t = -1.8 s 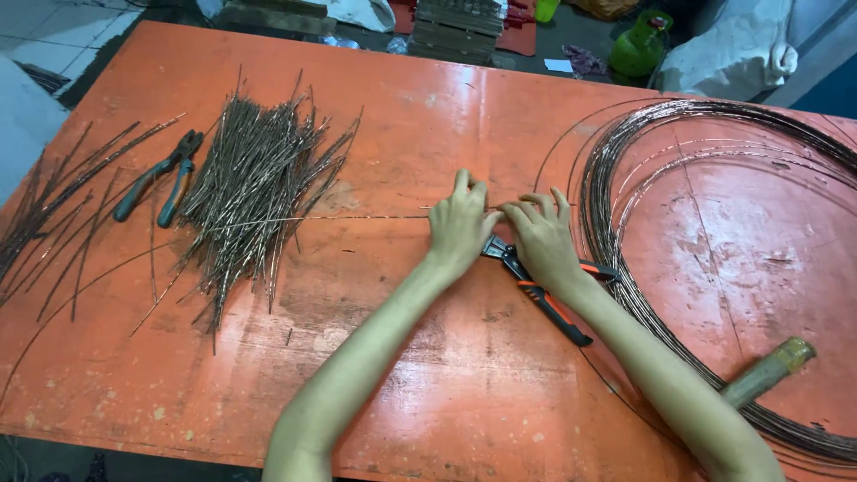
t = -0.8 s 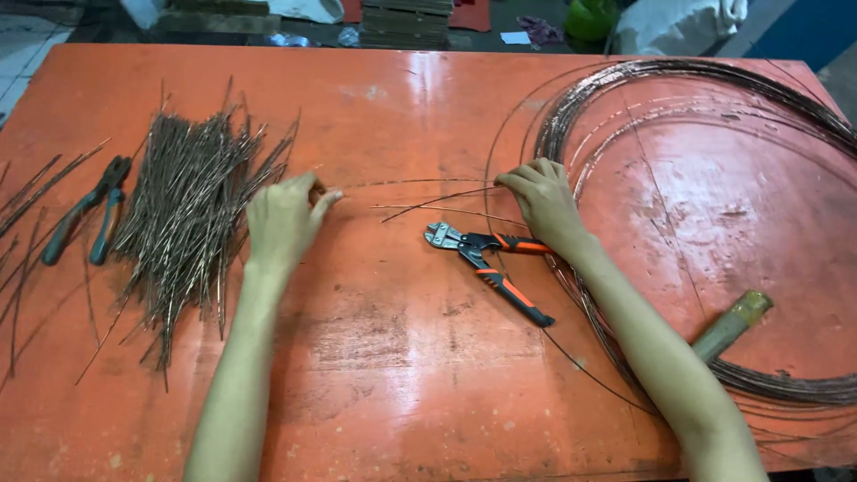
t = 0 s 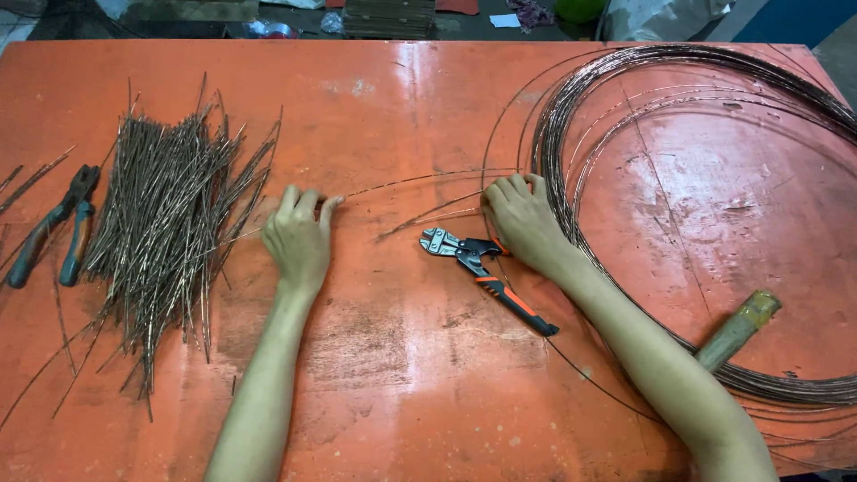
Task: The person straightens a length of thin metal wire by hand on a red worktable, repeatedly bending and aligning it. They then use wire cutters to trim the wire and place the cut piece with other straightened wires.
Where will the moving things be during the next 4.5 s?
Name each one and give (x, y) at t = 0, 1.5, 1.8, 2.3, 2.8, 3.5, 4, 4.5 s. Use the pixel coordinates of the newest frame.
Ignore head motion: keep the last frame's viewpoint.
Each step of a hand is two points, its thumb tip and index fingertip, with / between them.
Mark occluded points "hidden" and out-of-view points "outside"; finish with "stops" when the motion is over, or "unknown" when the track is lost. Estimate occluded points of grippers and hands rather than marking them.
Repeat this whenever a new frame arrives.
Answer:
short copper wire piece: (453, 216) (408, 190) stops
right hand: (484, 205)/(492, 203) (463, 183)/(465, 180) (460, 182)/(462, 181) (462, 183)/(464, 181) (469, 185)/(470, 180) stops

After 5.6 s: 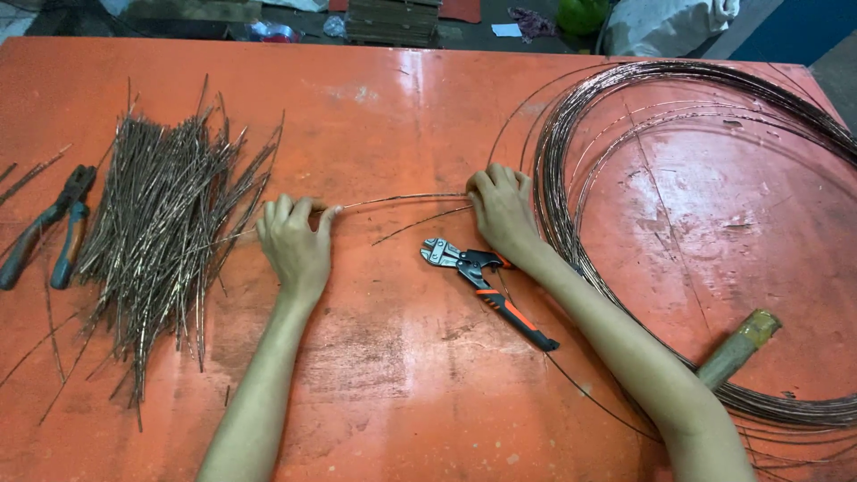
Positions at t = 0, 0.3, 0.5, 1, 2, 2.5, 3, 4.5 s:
right hand: (469, 196)/(473, 192) (470, 195)/(474, 192) (471, 204)/(466, 204) (475, 200)/(471, 197) (484, 194)/(479, 187) (489, 196)/(479, 185) stops

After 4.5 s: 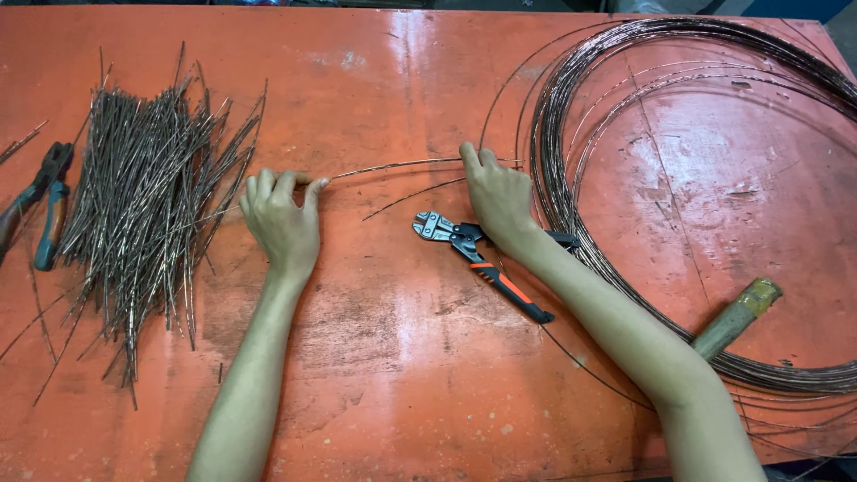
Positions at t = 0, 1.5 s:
short copper wire piece: (415, 162) (445, 159)
right hand: (483, 170)/(470, 152) (464, 259)/(495, 212)

